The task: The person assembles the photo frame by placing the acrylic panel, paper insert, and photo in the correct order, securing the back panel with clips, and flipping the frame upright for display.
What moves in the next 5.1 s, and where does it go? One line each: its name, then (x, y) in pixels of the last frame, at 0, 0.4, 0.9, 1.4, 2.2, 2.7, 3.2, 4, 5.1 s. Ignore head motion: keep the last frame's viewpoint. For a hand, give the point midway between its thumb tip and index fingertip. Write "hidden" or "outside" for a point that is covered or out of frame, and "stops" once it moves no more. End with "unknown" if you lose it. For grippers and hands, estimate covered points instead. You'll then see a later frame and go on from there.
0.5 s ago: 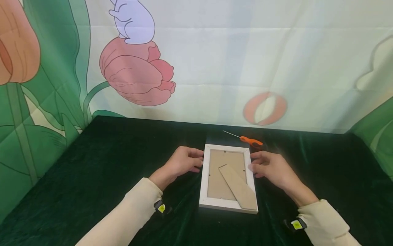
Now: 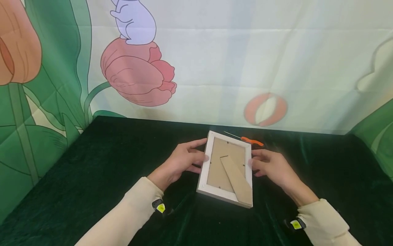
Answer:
wooden photo frame: (226, 169) (221, 157) (218, 151) (216, 152) (224, 154) (229, 154) (234, 155) (239, 155) (234, 143)
left hand: (207, 146) (204, 136) (206, 129) (210, 129) (218, 129) (222, 136) (222, 147) (222, 154) (207, 128)
right hand: (245, 154) (240, 142) (228, 138) (222, 137) (225, 131) (230, 128) (236, 124) (242, 126) (251, 122)

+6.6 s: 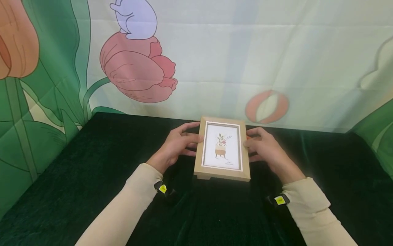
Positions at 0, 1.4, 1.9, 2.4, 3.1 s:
wooden photo frame: (222, 148) (219, 156) stops
left hand: (201, 129) (199, 140) (199, 143) (199, 143) (196, 134)
right hand: (241, 135) (236, 146) (235, 147) (235, 147) (239, 135)

